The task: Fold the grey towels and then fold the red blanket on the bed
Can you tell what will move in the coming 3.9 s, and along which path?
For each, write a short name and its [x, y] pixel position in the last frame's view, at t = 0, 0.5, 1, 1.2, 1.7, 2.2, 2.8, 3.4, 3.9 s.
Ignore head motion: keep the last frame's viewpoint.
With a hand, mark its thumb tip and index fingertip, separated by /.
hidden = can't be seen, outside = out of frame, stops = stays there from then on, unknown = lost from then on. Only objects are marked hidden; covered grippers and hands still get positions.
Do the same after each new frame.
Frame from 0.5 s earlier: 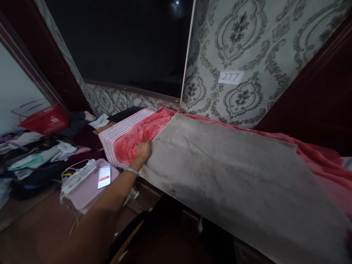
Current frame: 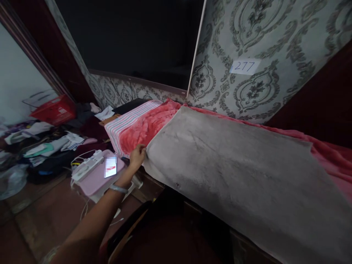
grey towel: [231, 165] [230, 161] [228, 156] [221, 155] [216, 149] [223, 155] [229, 158] stops
left hand: [144, 148]/[146, 146] [143, 145]/[141, 141] [162, 139]/[160, 130] [183, 140]/[182, 131] [185, 143]/[185, 135] stops

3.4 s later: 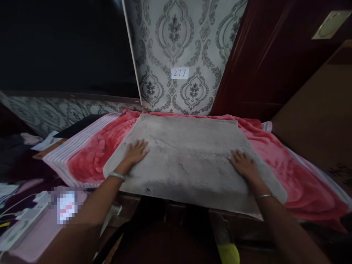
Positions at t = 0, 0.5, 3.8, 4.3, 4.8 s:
right hand: [229, 158]/[231, 152] [238, 155]/[241, 151] [195, 147]/[192, 140] unknown

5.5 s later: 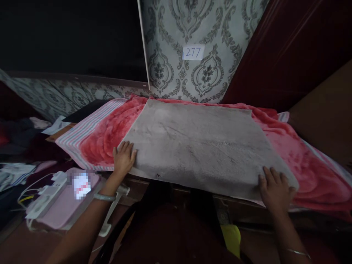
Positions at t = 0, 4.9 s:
grey towel: [202, 143] [187, 140]
left hand: [136, 150]/[135, 144] [130, 125]/[129, 127]
right hand: [262, 175]/[263, 167] [273, 149]/[271, 147]

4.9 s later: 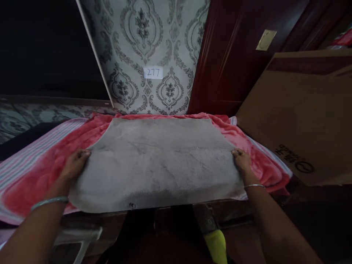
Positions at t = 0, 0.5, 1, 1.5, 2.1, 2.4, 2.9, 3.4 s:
left hand: [90, 153]/[90, 155] [91, 156]/[90, 157] [88, 157]/[89, 155] [93, 157]/[94, 157] [109, 157]/[110, 154] [112, 157]/[112, 157] [108, 158]/[107, 157] [104, 161]/[105, 161]

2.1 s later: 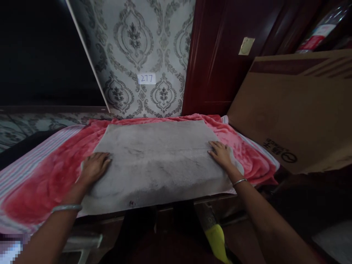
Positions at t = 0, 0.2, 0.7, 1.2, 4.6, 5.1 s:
grey towel: [159, 158] [159, 158] [161, 159] [163, 159] [154, 150] [154, 154]
left hand: [108, 161]/[108, 157] [111, 160]/[111, 161] [107, 161]/[106, 161] [103, 164]/[104, 164] unknown
right hand: [210, 150]/[209, 143] [208, 150]/[205, 149] [209, 151]/[208, 150] [210, 153]/[209, 152] [224, 150]/[230, 154] [231, 161]/[236, 165]

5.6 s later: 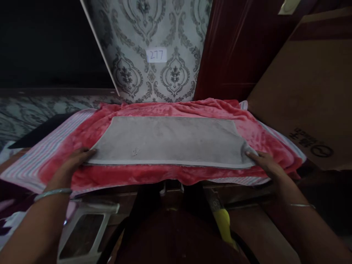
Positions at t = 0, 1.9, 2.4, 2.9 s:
right hand: [244, 152]/[245, 155] [251, 158]/[253, 157] [248, 159]/[252, 161] [252, 159]/[253, 160]

